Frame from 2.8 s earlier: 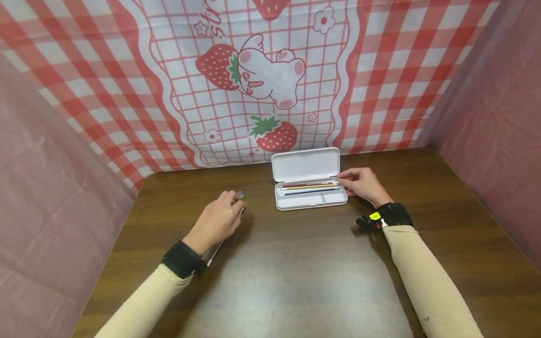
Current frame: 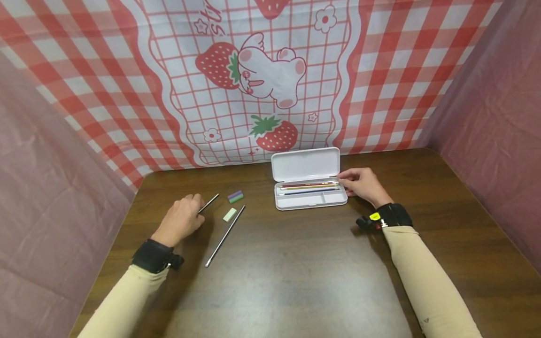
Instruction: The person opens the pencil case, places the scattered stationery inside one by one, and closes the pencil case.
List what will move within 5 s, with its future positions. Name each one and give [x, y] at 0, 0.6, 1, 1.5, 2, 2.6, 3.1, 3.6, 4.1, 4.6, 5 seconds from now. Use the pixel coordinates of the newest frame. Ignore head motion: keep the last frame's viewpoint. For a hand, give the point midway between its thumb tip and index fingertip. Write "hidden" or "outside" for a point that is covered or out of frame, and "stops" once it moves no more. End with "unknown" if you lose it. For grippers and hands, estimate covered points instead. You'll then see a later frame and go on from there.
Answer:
dark green pencil: [197, 214] [209, 205] [222, 197] [240, 192] [261, 191] [280, 190] [295, 187] [304, 187] [308, 189] stops
left hand: [206, 211] [220, 202] [234, 195] [253, 189] [276, 188] [292, 188] [308, 182] [318, 182] [319, 186] stops

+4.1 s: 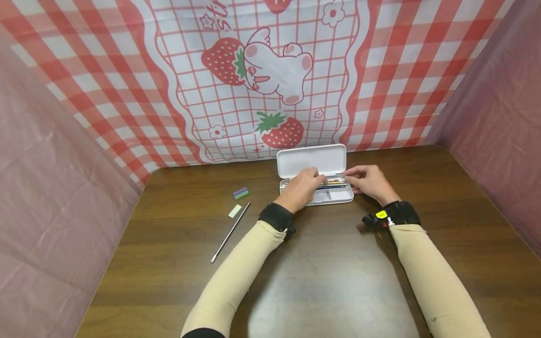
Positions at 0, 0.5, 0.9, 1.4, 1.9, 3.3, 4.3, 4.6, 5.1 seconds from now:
left hand: [324, 184] [325, 186] [326, 186] [326, 185] [328, 176] [284, 208] [248, 218] [242, 219] [239, 232]

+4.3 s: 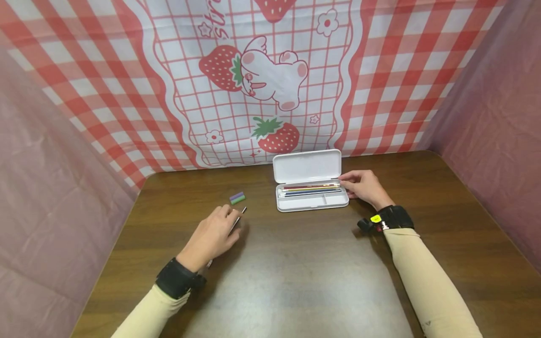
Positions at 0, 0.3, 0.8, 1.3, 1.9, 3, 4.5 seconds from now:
dark blue pencil: [227, 237] [227, 237] [227, 237] [228, 238] [228, 228] [236, 194] [279, 184]
left hand: [245, 222] [238, 223] [235, 236] [235, 237] [233, 228] [240, 195] [283, 182]

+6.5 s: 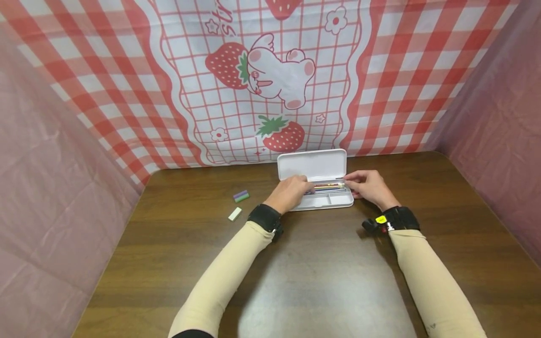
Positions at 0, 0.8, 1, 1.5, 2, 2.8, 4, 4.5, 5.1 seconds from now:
purple and green eraser: [241, 196] [241, 196] [241, 196] [241, 196] [241, 196] [241, 196] [241, 197] [245, 187] [261, 185]
left hand: [313, 191] [307, 186] [299, 191] [284, 204] [269, 199] [238, 195] [242, 199] [245, 189] [261, 187]

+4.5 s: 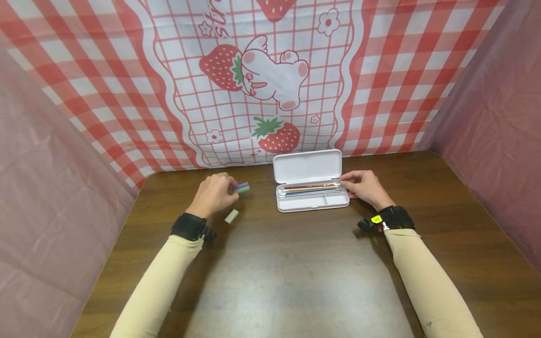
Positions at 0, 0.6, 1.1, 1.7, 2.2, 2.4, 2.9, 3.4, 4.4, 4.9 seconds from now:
purple and green eraser: [241, 189] [257, 186] [282, 187] [312, 186] [332, 185] [336, 188] [338, 197] stops
left hand: [241, 190] [257, 188] [281, 188] [310, 187] [328, 185] [332, 189] [336, 198] [336, 197] [334, 198] [332, 191]

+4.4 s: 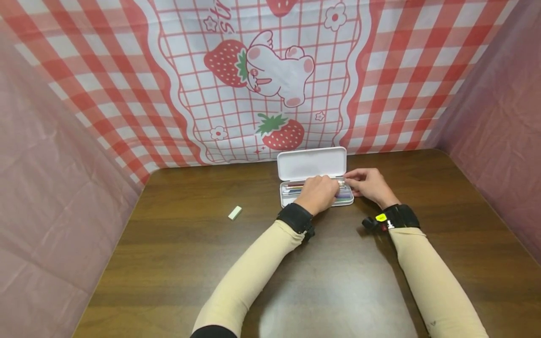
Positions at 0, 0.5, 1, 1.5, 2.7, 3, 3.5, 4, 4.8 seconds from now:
pale green eraser: [235, 212] [235, 212] [235, 212] [235, 212] [235, 212] [235, 212] [235, 212] [235, 213] [237, 201]
left hand: [338, 196] [336, 189] [324, 196] [303, 208] [264, 209] [248, 204] [239, 214] [238, 217] [239, 205]

